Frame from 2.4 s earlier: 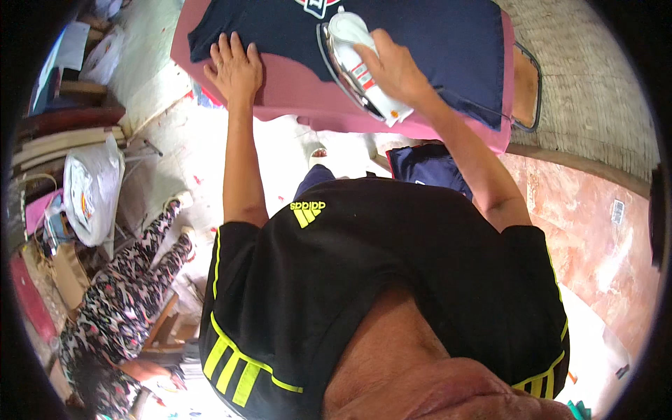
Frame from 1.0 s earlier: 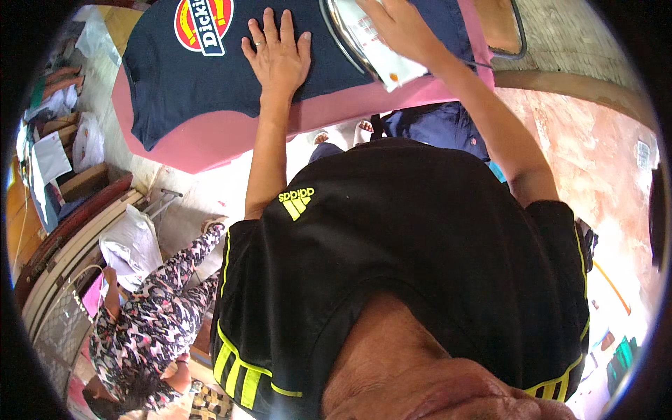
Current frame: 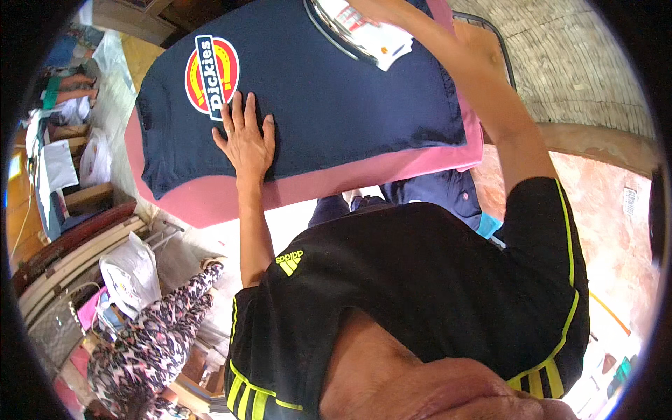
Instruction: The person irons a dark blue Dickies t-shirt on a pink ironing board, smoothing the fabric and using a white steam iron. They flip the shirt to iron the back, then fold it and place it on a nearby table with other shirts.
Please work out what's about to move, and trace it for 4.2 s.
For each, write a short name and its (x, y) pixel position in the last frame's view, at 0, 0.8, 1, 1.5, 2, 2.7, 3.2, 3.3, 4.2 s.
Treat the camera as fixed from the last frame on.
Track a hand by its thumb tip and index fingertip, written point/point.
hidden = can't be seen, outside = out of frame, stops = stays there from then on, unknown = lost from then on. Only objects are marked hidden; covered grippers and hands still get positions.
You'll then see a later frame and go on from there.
white steam iron: (357, 28) (434, 45) (460, 84) (454, 109) (430, 142) (367, 140) (288, 66) (285, 50) (449, 48)
left hand: (268, 118)/(248, 98) (398, 154)/(408, 122) (401, 156)/(413, 130) (392, 161)/(396, 134) (372, 168)/(359, 138) (311, 140)/(302, 124) (270, 118)/(246, 102) (272, 119)/(248, 102) (340, 92)/(321, 54)
right hand: outside outside (459, 32)/(468, 27) (457, 63)/(458, 52) (437, 117)/(445, 107) (360, 118)/(374, 108) (256, 26)/(277, 24) (252, 12)/(272, 9) outside

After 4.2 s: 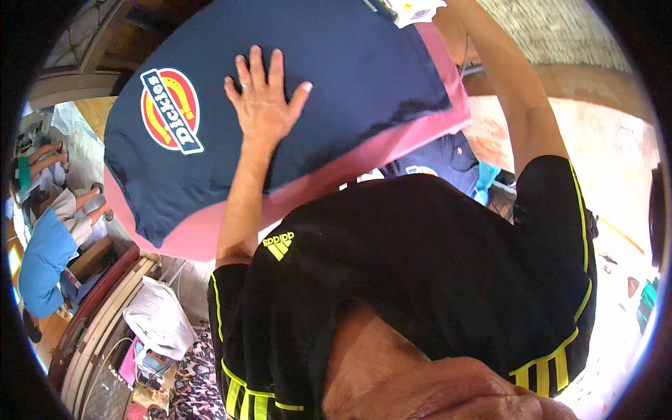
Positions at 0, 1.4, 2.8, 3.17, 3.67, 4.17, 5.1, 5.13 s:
white steam iron: (407, 9) (287, 167) (395, 26) (397, 10) (463, 30) (459, 37) (472, 44) (472, 44)
dark blue sleeveless Dickies shirt: (289, 100) (289, 100) (289, 100) (289, 100) (289, 100) (285, 62) (297, 110) (299, 110)
left hand: (307, 84)/(277, 50) (234, 190)/(215, 180) (268, 108)/(233, 88) (260, 115)/(227, 94) (305, 61)/(300, 44) (396, 32)/(404, 24) (397, 14)/(397, 10) (397, 15)/(397, 11)
right hand: outside (273, 178)/(274, 154) outside outside outside (459, 11)/outside (423, 112)/(413, 108) (424, 113)/(413, 109)

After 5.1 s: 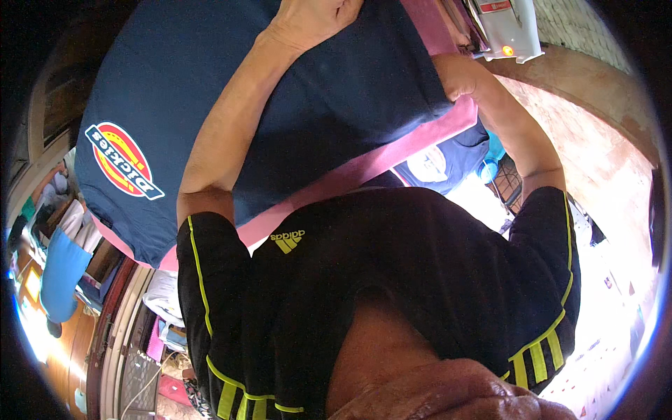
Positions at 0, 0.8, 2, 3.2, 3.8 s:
white steam iron: (501, 23) (501, 23) (383, 106) (362, 69) (221, 186)
dark blue sleeveless Dickies shirt: (262, 121) (219, 117) stops
left hand: outside (418, 138)/(431, 89) (254, 142)/(204, 129) (234, 171)/(189, 169) (152, 239)/(141, 251)
right hand: (428, 94)/(415, 88) (476, 72)/(470, 47) (385, 98)/(393, 74) (334, 76)/(347, 44) (186, 221)/(196, 183)

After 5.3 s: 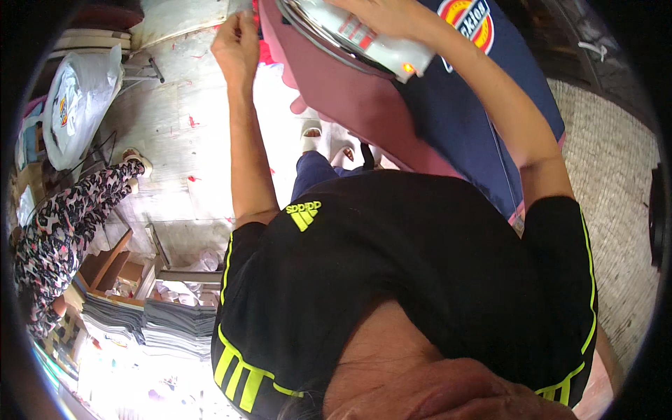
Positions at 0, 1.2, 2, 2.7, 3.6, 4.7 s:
white steam iron: (357, 37) (391, 87) (413, 99) (488, 174) (528, 171) (542, 213)
dark blue sleeveless Dickies shirt: (472, 105) (481, 93) (473, 107) stops
left hand: (244, 16)/(247, 16) outside (351, 16)/outside (456, 128)/(470, 92) (450, 131)/(470, 98) (468, 206)/(493, 186)
right hand: outside/(336, 1) (391, 66)/(399, 67) (419, 86)/(425, 80) (516, 169)/(506, 176) (555, 163)/(546, 165) (568, 200)/(562, 197)

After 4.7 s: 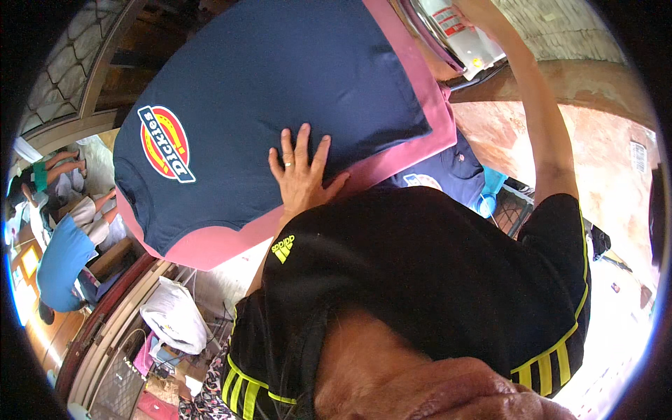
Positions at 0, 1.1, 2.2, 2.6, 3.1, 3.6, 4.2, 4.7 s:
white steam iron: (452, 34) (415, 46) stops
dark blue sleeveless Dickies shirt: (268, 110) (252, 104) (232, 129) (259, 160) (251, 143) (259, 139) (268, 148) (277, 139)
left hand: (343, 175)/(326, 138) (270, 158)/(259, 144) (145, 244)/(149, 245) (183, 266)/(187, 270) (156, 229)/(152, 228) (130, 183)/(131, 183) (160, 150)/(147, 144) (204, 121)/(185, 104)
right hand: outside (412, 85)/(414, 68) (409, 97)/(407, 87) (434, 153)/(430, 146) (342, 111)/(343, 92) (176, 98)/(172, 91) (167, 108)/(162, 100) outside

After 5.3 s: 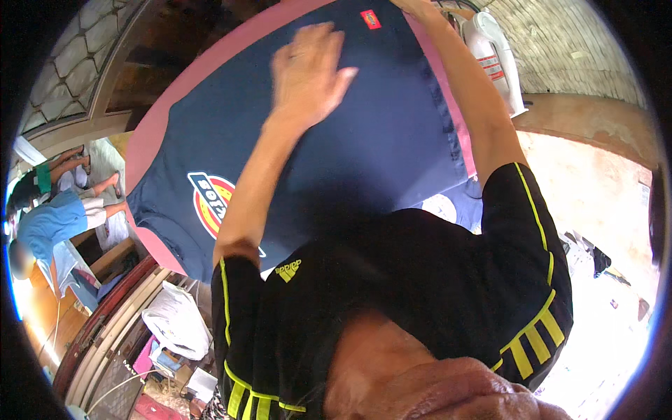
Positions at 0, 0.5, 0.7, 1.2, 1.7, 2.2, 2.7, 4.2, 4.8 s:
white steam iron: (490, 65) (481, 74) (491, 80) (417, 142) (414, 34) (423, 34) (366, 18) (361, 84) (407, 89)
dark blue sleeveless Dickies shirt: (320, 152) (324, 139) stops
left hand: (346, 69)/(332, 36) (399, 41)/outside (397, 34)/outside (371, 16)/outside outside outside outside (257, 37)/(241, 38) (251, 36)/(243, 39)
right hand: outside (483, 48)/(497, 35) (489, 44)/(496, 42) (430, 125)/(444, 100) outside outside outside (328, 35)/(338, 24) (399, 58)/(408, 35)

